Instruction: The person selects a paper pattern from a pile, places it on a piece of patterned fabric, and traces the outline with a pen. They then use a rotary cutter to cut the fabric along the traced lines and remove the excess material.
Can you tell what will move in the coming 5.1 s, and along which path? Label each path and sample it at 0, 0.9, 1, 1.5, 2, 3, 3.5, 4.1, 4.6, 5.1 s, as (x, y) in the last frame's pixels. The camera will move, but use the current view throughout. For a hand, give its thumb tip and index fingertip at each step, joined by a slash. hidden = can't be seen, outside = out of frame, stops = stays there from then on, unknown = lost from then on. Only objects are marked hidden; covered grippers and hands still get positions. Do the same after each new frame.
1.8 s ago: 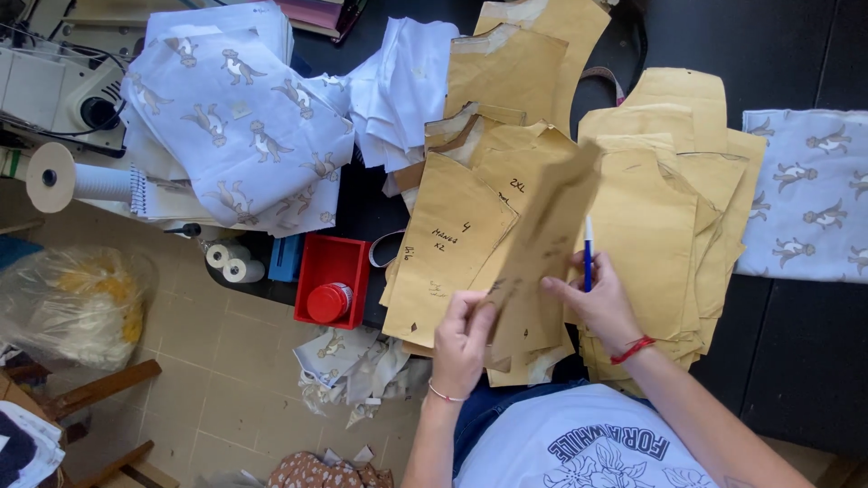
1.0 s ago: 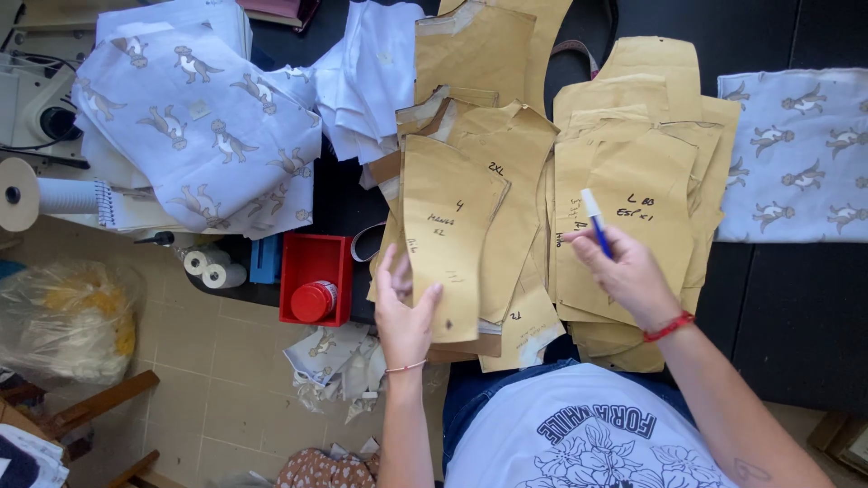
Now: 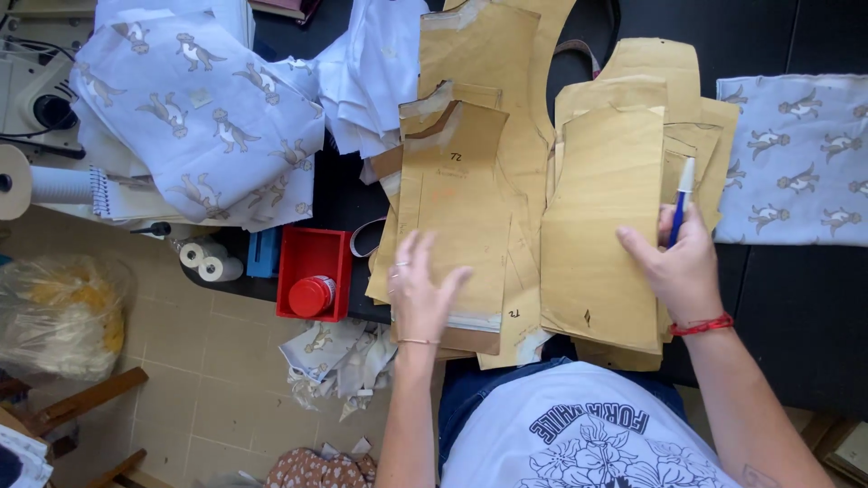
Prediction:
blue pen with white cap: (679, 203) (725, 193) (723, 192) (704, 209) (740, 199) (733, 185) (696, 195) (706, 198) (660, 198) (637, 189)
small paper sleeve pattern marked M: hidden hidden hidden hidden hidden hidden (473, 181) (485, 172) (444, 199) (595, 251)
taped paper bodice pattern marked T2: (458, 210) (618, 209) (614, 210) hidden hidden hidden hidden hidden hidden hidden
taped paper trouser pattern marked T2: (519, 291) (467, 238) (468, 237) (673, 197) hidden hidden hidden hidden hidden hidden
taped V-neck paper bodice pattern: hidden hidden hidden (596, 221) (612, 231) (604, 255) hidden hidden hidden (636, 198)
paper bodice pattern marked 4 DEL: hidden hidden hidden (473, 216) (473, 216) (604, 130) hidden hidden hidden (490, 198)
paper bodice pattern marked 6 DEL: (475, 49) (475, 49) (475, 49) (475, 49) (475, 49) (479, 172) hidden hidden hidden (510, 40)
large paper bodice pattern: (549, 27) (549, 27) (549, 27) (549, 27) (549, 27) (527, 23) (625, 198) (620, 201) (596, 202) outside
left hand: (475, 279)/(446, 243) (439, 278)/(414, 257) (448, 276)/(428, 250) (552, 313)/(559, 255) (474, 280)/(454, 252) (427, 241)/(408, 219) (651, 339)/(634, 283) (448, 197)/(438, 192) (399, 211)/(399, 213) (467, 285)/(453, 273)
right hand: (624, 230)/(663, 230) (675, 211)/(702, 213) (664, 208)/(688, 199) (646, 228)/(680, 232) (739, 181)/(720, 193) (673, 208)/(701, 210) (653, 222)/(678, 197) (650, 230)/(685, 190) (609, 225)/(641, 177) (630, 246)/(629, 205)

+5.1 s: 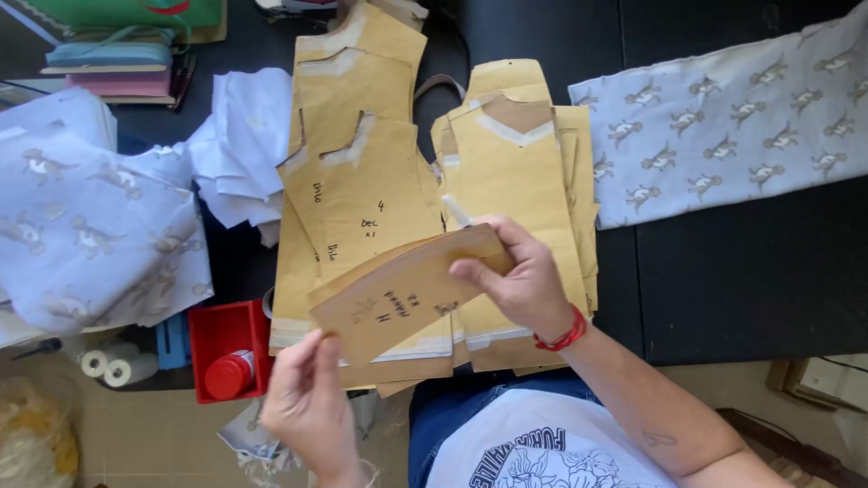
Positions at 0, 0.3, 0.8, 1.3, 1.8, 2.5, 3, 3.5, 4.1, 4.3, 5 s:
blue pen with white cap: (461, 217) (678, 225) outside (722, 107) (724, 103) (773, 64) (737, 84) (722, 87) (630, 155) (622, 117) (669, 39)
small paper sleeve pattern marked M: (404, 293) (601, 267) outside (661, 149) (665, 130) (655, 123) (649, 130) (643, 140) stops
left hand: (331, 342)/(315, 333) (510, 286)/(507, 286) (769, 247)/(762, 247) (620, 172)/(618, 137) (683, 138)/(659, 90) (693, 133)/(661, 95) (704, 136)/(662, 96) (680, 156)/(655, 116) (680, 156)/(681, 151) (676, 156)/(673, 159) (676, 148)/(659, 106)
right hand: (463, 271)/(465, 231) (642, 243)/(660, 220) (840, 254)/outside (703, 130)/(713, 122) (695, 122)/(708, 115) (747, 83)/(742, 86) (724, 75)/(714, 76) (691, 98)/(677, 99) (624, 172)/(622, 175) (614, 138)/(610, 134) (648, 44)/(646, 43)

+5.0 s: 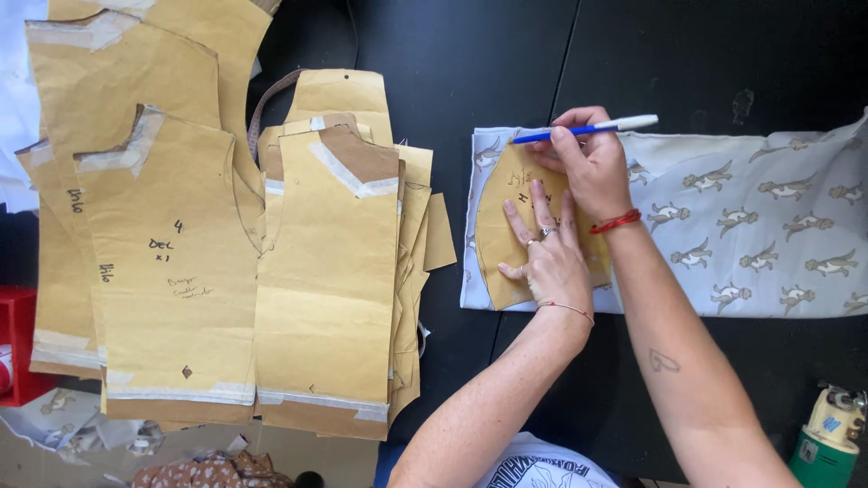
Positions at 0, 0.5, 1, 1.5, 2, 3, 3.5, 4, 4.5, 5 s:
blue pen with white cap: (585, 130) (638, 182) (662, 237) (684, 335) (580, 303) (719, 414) stops
green electric rotary cutter: (830, 445) (830, 445) (830, 445) (830, 445) (830, 445) (856, 476) outside (661, 448) (646, 410) (658, 352)
small paper sleeve pattern marked M: (532, 221) (532, 221) (532, 221) (532, 221) (532, 221) (664, 397) (639, 442) stops
left hand: (572, 247)/(567, 194) (581, 253)/(575, 190) (590, 263)/(613, 198) (576, 278)/(605, 203) (526, 280)/(574, 219) (625, 461)/(672, 451) (595, 385)/(619, 374) (582, 390)/(600, 382) (577, 354)/(600, 330) (580, 354)/(602, 329)
right hand: (558, 129)/(560, 124) (619, 167)/(617, 165) (656, 221)/(661, 203) (658, 313)/(658, 304) (556, 306)/(556, 302) outside outside (631, 470)/(656, 431) (611, 413)/(645, 386) (623, 355)/(657, 334)

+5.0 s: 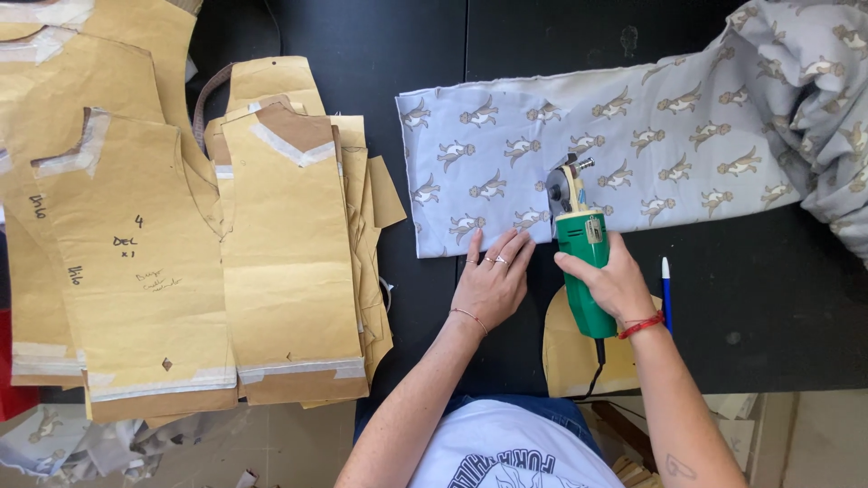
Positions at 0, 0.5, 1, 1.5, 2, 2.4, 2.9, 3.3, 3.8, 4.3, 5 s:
green electric rotary cutter: (582, 247) (571, 161) (625, 173) (616, 291) (583, 270) (528, 278) (459, 297) (466, 364) (420, 344) (396, 290) (373, 218)
dinosaur-print fabric sleeve piece: hidden hidden (472, 171) (476, 203) (474, 201) (472, 200) (471, 196) (481, 195) stops
left hand: (522, 271)/(534, 241) (523, 269)/(536, 240) (532, 276)/(546, 254) (520, 330)/(532, 301) (518, 329)/(530, 296) (512, 331)/(530, 303) (500, 348)/(515, 329) (393, 303)/(400, 299) (391, 273)/(393, 278) (386, 273)/(388, 279) (383, 279)/(388, 278)
right hand: (555, 258)/(587, 240) (540, 171)/(575, 161) (604, 210)/(609, 172) (650, 325)/(625, 275) (619, 293)/(586, 247) (570, 297)/(534, 251) (508, 316)/(479, 266) (470, 386)/(493, 340) (420, 352)/(460, 326) (395, 304)/(444, 289) (376, 211)/(425, 230)

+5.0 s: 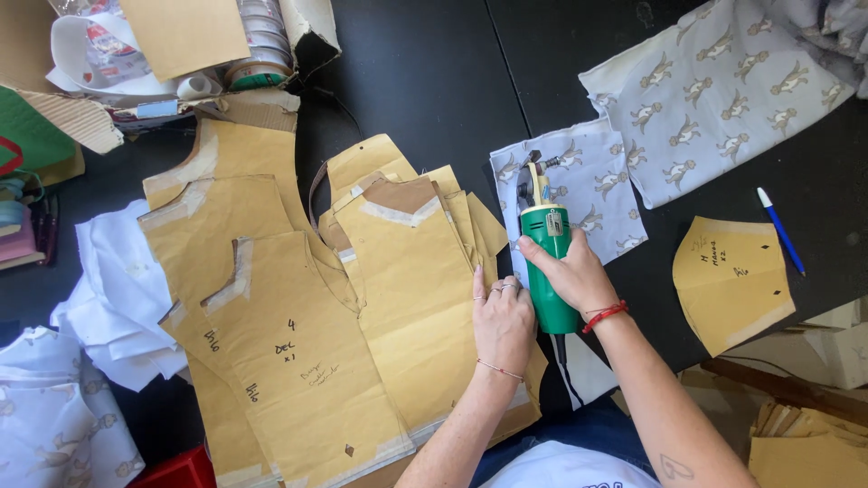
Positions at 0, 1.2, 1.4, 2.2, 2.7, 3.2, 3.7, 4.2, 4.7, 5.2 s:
green electric rotary cutter: (547, 240) (764, 287) (754, 324) (713, 317) (695, 286) (674, 258) (661, 237) (647, 217) (838, 224) (867, 224)
dinosaur-print fabric sleeve piece: (576, 192) (592, 205) (613, 262) (591, 260) (583, 260) (580, 263) (582, 263) (583, 262) (594, 261) (588, 273)
fabric offcut strips: (583, 373) (583, 373) (583, 373) (583, 373) (583, 373) (583, 373) (583, 373) (583, 373) (583, 373) (614, 195)
left hand: (522, 300)/(525, 299) (662, 293)/(651, 254) (636, 337)/(623, 339) (645, 284)/(596, 231) (649, 285)/(595, 229) (648, 288)/(598, 223) (650, 293)/(597, 207) (651, 293)/(601, 206) (666, 258)/(605, 203) (585, 191)/(567, 182)
right hand: (519, 238)/(553, 241) (773, 315)/(771, 282) (770, 350)/(758, 312) (719, 339)/(723, 310) (695, 311)/(706, 281) (672, 279)/(685, 253) (657, 259)/(670, 232) (644, 240)/(658, 213) (839, 251)/outside (850, 252)/outside

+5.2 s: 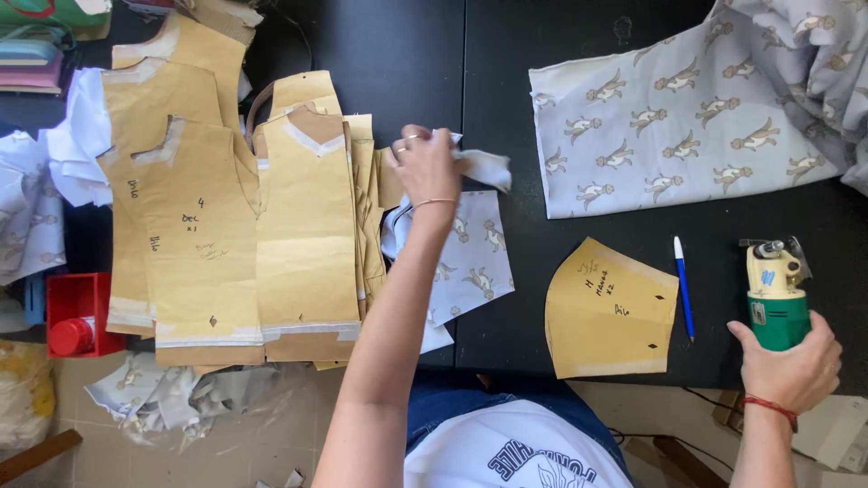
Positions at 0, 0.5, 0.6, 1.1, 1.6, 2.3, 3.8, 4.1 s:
blue pen with white cap: (684, 287) (684, 287) (684, 287) (684, 287) (684, 287) (684, 287) (539, 353) (538, 349)
dinosaur-print fabric sleeve piece: (469, 253) (469, 253) (469, 253) (442, 258) (414, 259) (449, 253) stops
fabric offcut strips: (461, 165) (393, 175) (338, 231) outside hidden hidden hidden hidden
left hand: (469, 167)/(452, 152) (386, 189)/(368, 189) (302, 248)/(291, 242) outside (104, 385)/(77, 374) (368, 282)/(376, 279) (410, 393)/(409, 405) (409, 389)/(406, 403)
right hand: (730, 324)/(811, 316) (580, 277)/(594, 251) (530, 278)/(539, 253) (474, 246)/(477, 228) (465, 253)/(502, 239) (613, 271)/(627, 259) (413, 346)/(431, 383) (415, 342)/(433, 379)

